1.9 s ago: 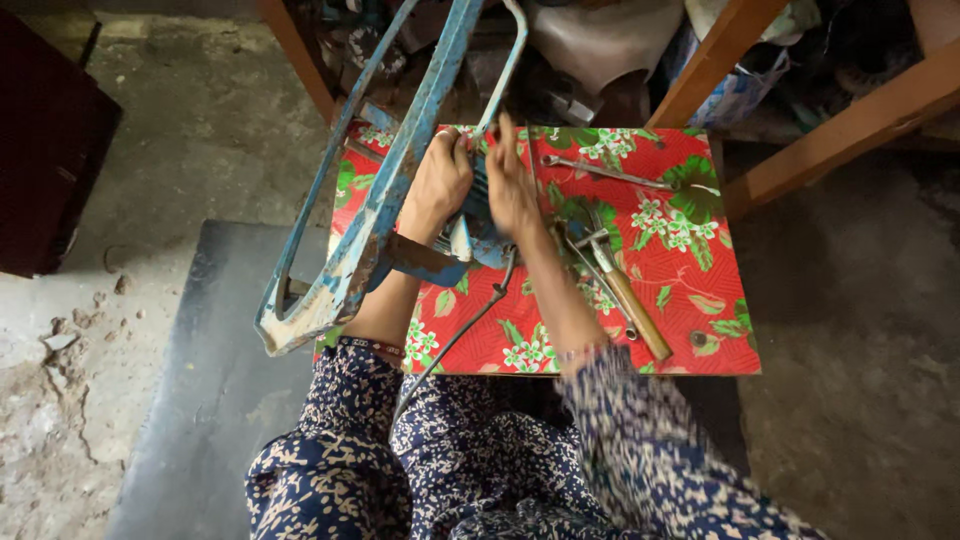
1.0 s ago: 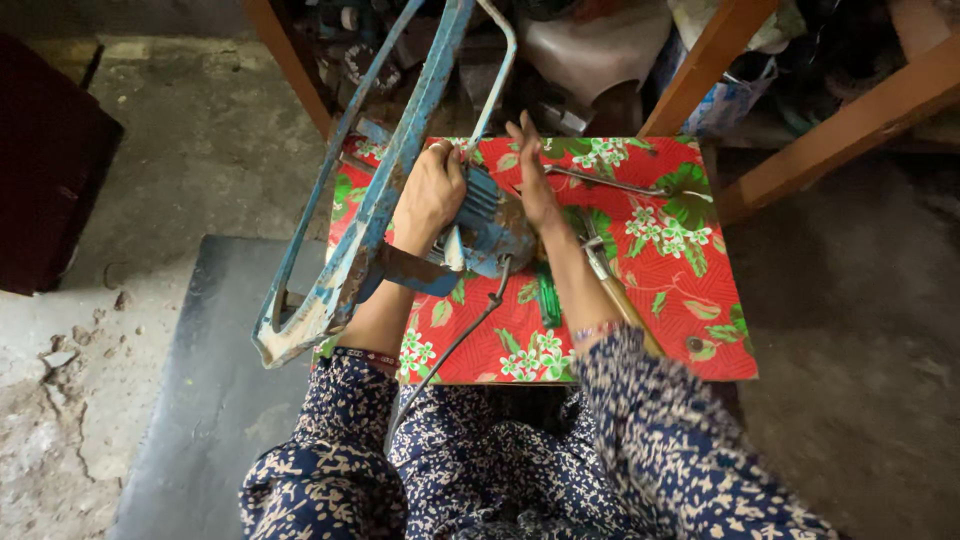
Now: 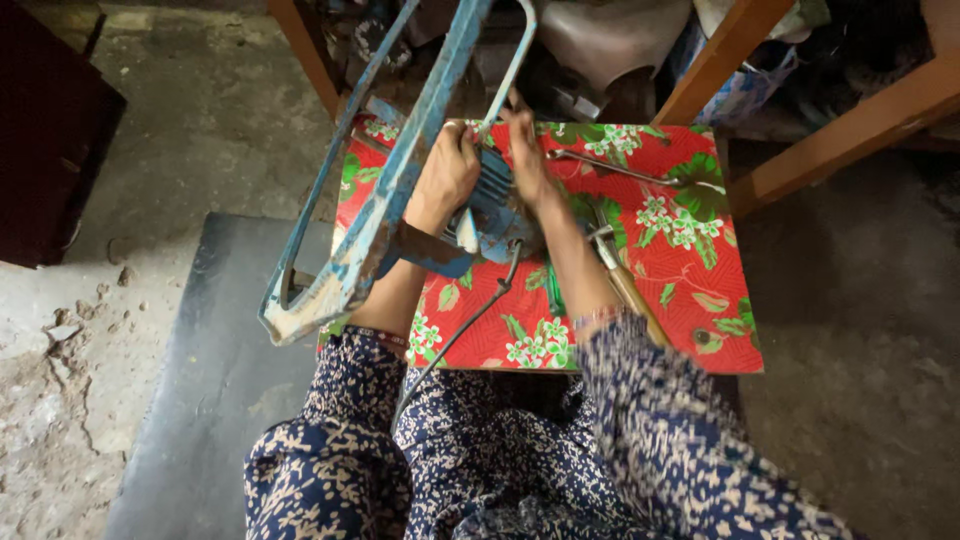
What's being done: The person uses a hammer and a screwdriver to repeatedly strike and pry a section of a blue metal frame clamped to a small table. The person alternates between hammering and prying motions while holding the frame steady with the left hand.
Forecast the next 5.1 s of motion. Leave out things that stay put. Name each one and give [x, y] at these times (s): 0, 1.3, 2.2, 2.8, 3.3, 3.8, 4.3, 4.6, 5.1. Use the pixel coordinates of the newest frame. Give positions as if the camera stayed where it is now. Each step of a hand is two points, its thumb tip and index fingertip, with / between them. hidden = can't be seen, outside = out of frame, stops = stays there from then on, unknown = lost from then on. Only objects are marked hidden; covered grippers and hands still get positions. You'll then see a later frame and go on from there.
blue metal frame with motor: [402, 170] [409, 169] [387, 170] [378, 170] [385, 172] [383, 176] [390, 180] stops
wooden-handled hammer: [626, 287] [626, 287] [626, 287] [631, 293] [571, 287] [567, 268] [562, 278] [558, 277] [575, 279]
right hand: [522, 120]/[510, 92] [552, 117]/[543, 97] [584, 223]/[594, 181] [615, 281]/[628, 260] [561, 264]/[570, 245] [559, 251]/[562, 246] stops

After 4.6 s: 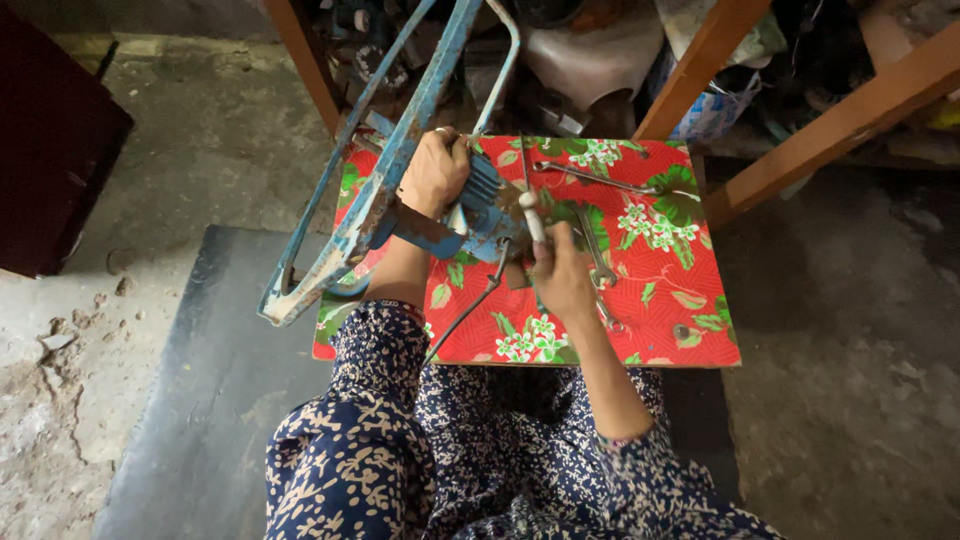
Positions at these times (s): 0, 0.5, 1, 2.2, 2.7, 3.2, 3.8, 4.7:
wooden-handled hammer: [547, 262] [564, 265] [545, 275] [578, 240] [577, 239] [587, 240] stops
right hand: [548, 235]/[552, 236] [551, 237]/[557, 236] [537, 254]/[545, 249] [551, 220]/[546, 209] [549, 222]/[543, 207] [552, 225]/[546, 212] [553, 220]/[547, 214] [553, 220]/[550, 221]

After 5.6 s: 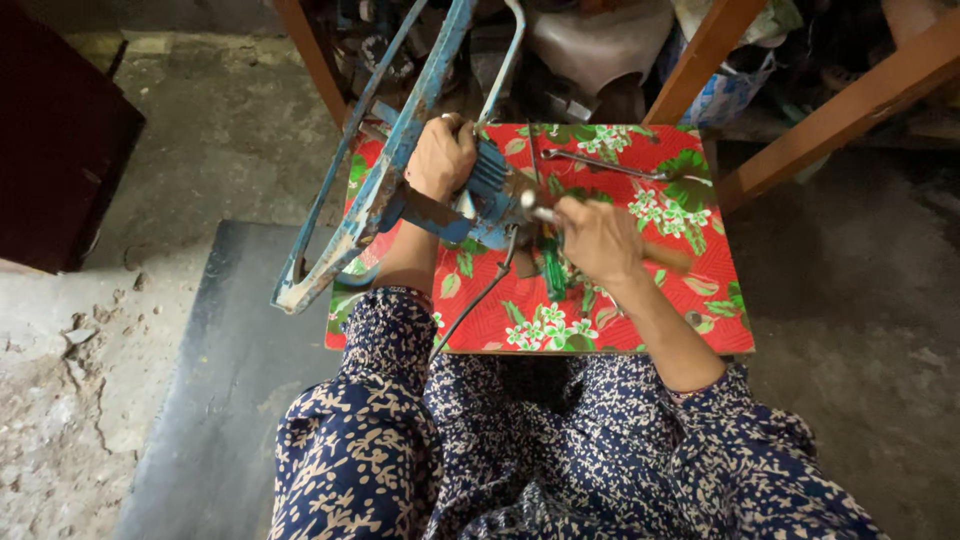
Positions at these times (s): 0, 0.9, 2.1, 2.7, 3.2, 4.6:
wooden-handled hammer: [600, 231] [598, 236] [580, 219] [594, 219] [592, 233] [581, 241]
right hand: [563, 216]/[560, 212] [562, 208]/[563, 208] [549, 197]/[546, 193] [558, 193]/[556, 190] [562, 195]/[559, 202] [538, 209]/[548, 215]

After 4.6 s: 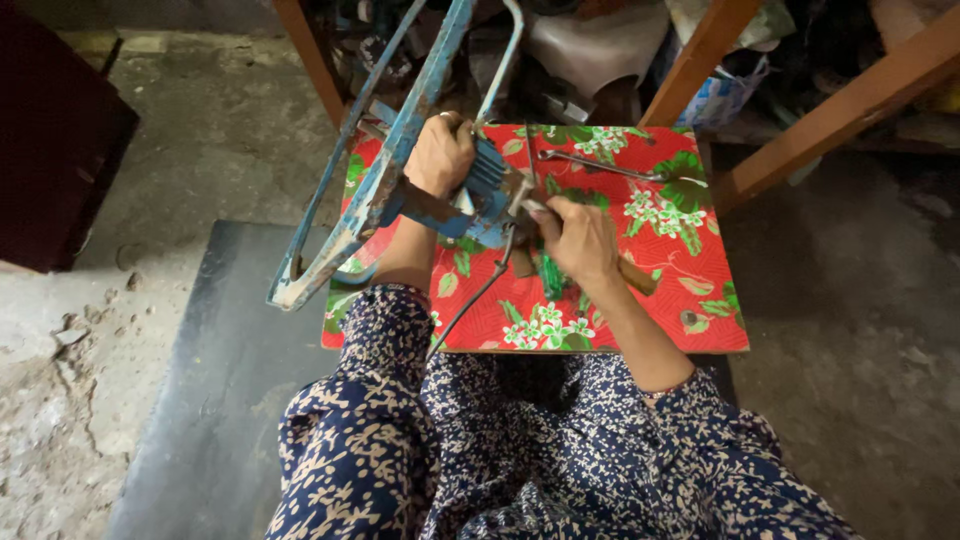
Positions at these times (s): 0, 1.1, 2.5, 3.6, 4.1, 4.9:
wooden-handled hammer: [582, 237] [592, 243] [594, 224] [618, 224] [592, 241] [570, 247]
right hand: [540, 206]/[549, 212] [548, 202]/[556, 210] [542, 202]/[554, 203] [555, 203]/[573, 206] [543, 215]/[552, 212] [524, 232]/[534, 229]

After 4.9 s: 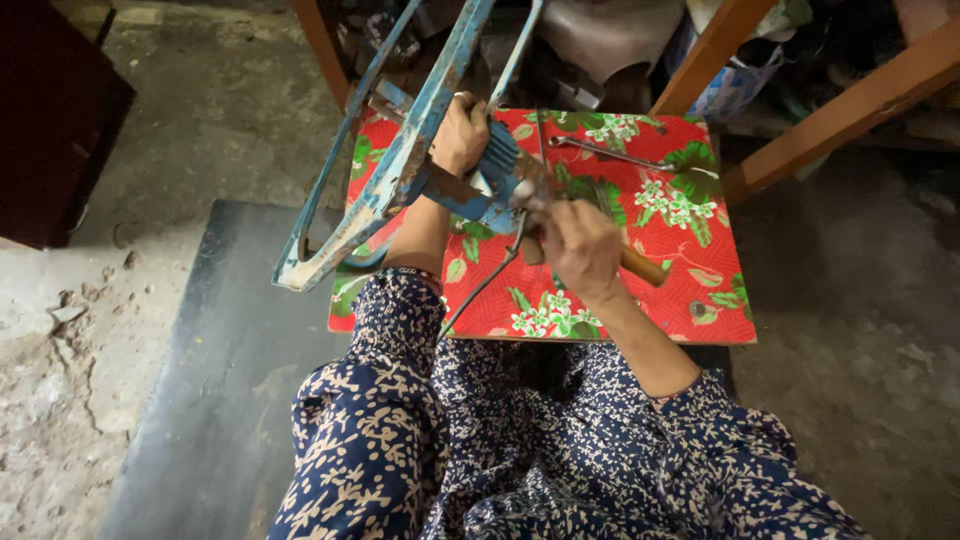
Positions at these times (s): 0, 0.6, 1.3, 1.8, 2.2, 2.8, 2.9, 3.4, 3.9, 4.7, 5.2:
blue metal frame with motor: [411, 143] [408, 147] [414, 141] [414, 142] [407, 145] [409, 143] [417, 142] [413, 145] [419, 144] [436, 142] [418, 143]
wooden-handled hammer: [585, 235] [588, 240] [588, 230] [589, 216] [577, 233] [590, 242] [603, 230] [592, 243] [592, 239] [587, 270] [566, 261]
left hand: [479, 105]/[469, 98] [481, 107]/[471, 98] [481, 105]/[475, 105] [481, 103]/[474, 98] [480, 103]/[475, 100] [483, 104]/[472, 97] [483, 106]/[473, 98] [482, 105]/[473, 100] [482, 106]/[478, 102] [493, 104]/[492, 110] [487, 105]/[481, 104]
right hand: [539, 219]/[549, 216] [544, 224]/[550, 220] [540, 227]/[539, 214] [543, 228]/[533, 217] [531, 230]/[538, 233] [559, 205]/[561, 197] [562, 202]/[566, 193] [550, 206]/[555, 205] [554, 205]/[557, 206] [588, 228]/[587, 222] [558, 240]/[553, 241]

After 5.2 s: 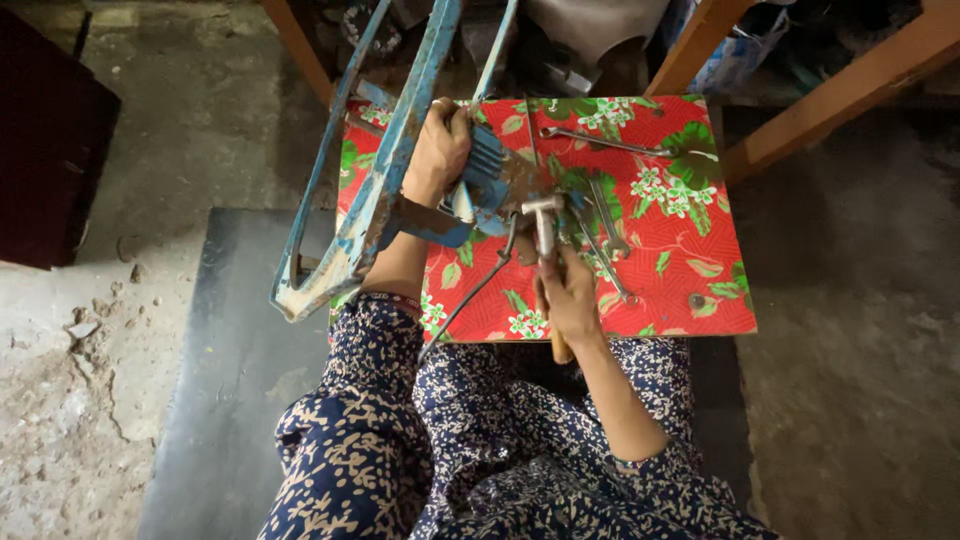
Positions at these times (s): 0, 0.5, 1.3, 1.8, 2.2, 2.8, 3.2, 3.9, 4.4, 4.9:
wooden-handled hammer: [550, 274] [517, 303] [516, 283] [510, 297] [498, 304] [520, 281] [515, 296] [515, 295] [520, 296] [574, 266]
right hand: [540, 253]/[536, 254] [507, 284]/[508, 287] [503, 272]/[500, 267] [505, 275]/[502, 263] [491, 278]/[498, 281] [509, 268]/[511, 269] [509, 269]/[521, 252] [503, 274]/[512, 268] [510, 265]/[514, 274] [564, 246]/[567, 255]

